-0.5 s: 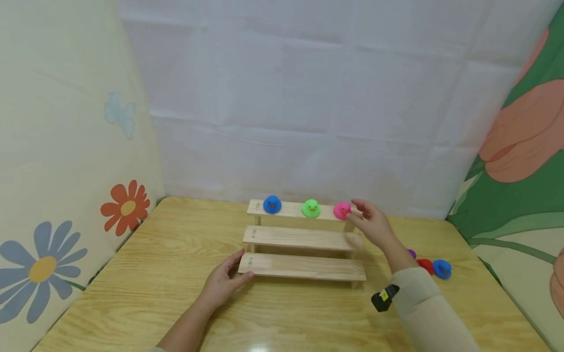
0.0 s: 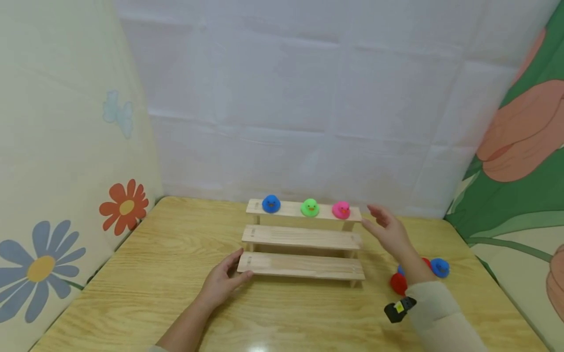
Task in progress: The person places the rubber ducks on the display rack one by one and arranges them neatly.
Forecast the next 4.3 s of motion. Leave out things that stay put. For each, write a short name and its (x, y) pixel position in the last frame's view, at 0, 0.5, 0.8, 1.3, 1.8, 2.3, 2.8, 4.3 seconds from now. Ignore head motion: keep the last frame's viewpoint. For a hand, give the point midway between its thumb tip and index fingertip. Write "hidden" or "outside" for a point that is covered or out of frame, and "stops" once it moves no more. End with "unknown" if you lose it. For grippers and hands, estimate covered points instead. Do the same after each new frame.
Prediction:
right hand: (346, 212) (368, 223) (381, 233) (397, 251) (403, 265) (404, 280) (400, 288) (403, 281)

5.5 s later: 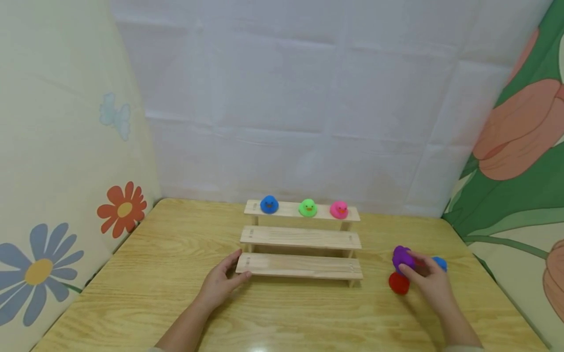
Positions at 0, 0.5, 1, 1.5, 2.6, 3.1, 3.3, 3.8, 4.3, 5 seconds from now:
purple rubber duck: (404, 260) (386, 252) (365, 242) (347, 239) (310, 234) (293, 232) (285, 231) (273, 232) (267, 231) (265, 231)
right hand: (383, 255) (365, 245) (346, 237) (328, 234) (290, 229) (273, 228) (265, 228) (251, 228) (244, 228) (243, 228)

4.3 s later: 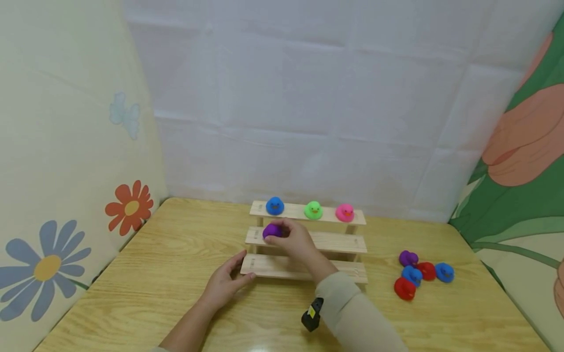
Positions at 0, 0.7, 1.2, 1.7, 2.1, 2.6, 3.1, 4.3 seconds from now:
right hand: (249, 229) (248, 229) (249, 230) (251, 230) (259, 231) (274, 234) (291, 237) (347, 243)

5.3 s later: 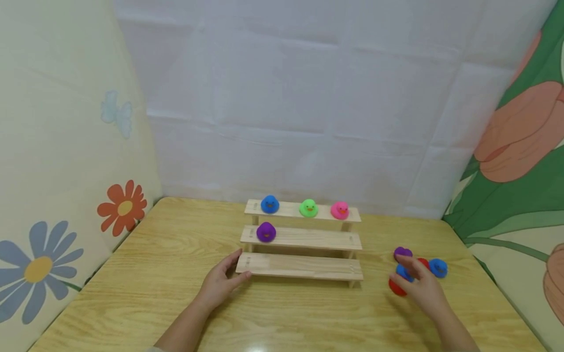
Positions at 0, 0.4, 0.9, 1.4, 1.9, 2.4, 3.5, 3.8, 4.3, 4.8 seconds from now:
red rubber duck: (397, 286) (397, 286) (398, 285) (396, 287) (397, 286) (396, 284) (376, 261) (369, 254) (354, 243) (341, 237)
right hand: (373, 262) (376, 273) (376, 279) (374, 280) (373, 281) (372, 280) (355, 255) (348, 247) (335, 239) (322, 234)

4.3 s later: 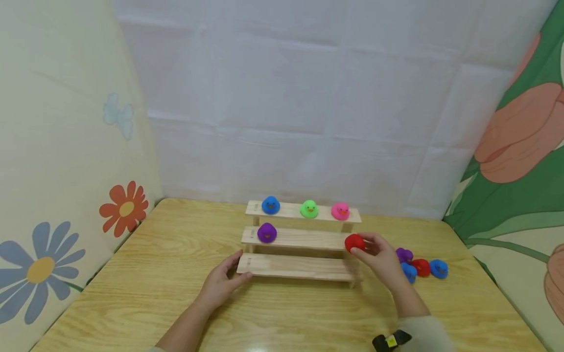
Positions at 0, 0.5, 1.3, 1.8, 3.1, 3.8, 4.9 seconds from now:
red rubber duck: (354, 243) (342, 238) (323, 234) (314, 234) (307, 236) stops
right hand: (335, 239) (323, 234) (304, 230) (294, 231) (286, 232) (291, 232) (324, 238)

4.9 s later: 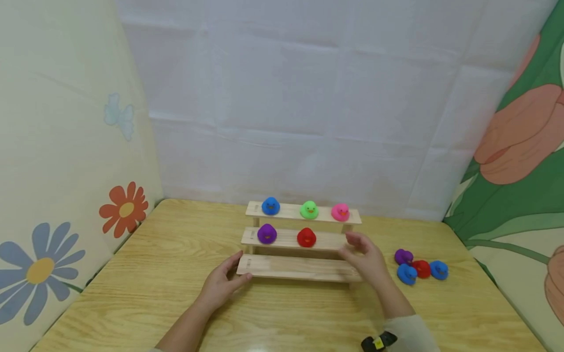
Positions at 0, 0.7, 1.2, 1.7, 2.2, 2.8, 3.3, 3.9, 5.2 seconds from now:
blue rubber duck: (406, 274) (406, 274) (406, 274) (406, 274) (407, 273) (401, 273) (402, 274) (401, 274) (387, 258)
right hand: (324, 239) (358, 248) (374, 254) (383, 261) (390, 266) (382, 267) (381, 267) (380, 268) (366, 252)

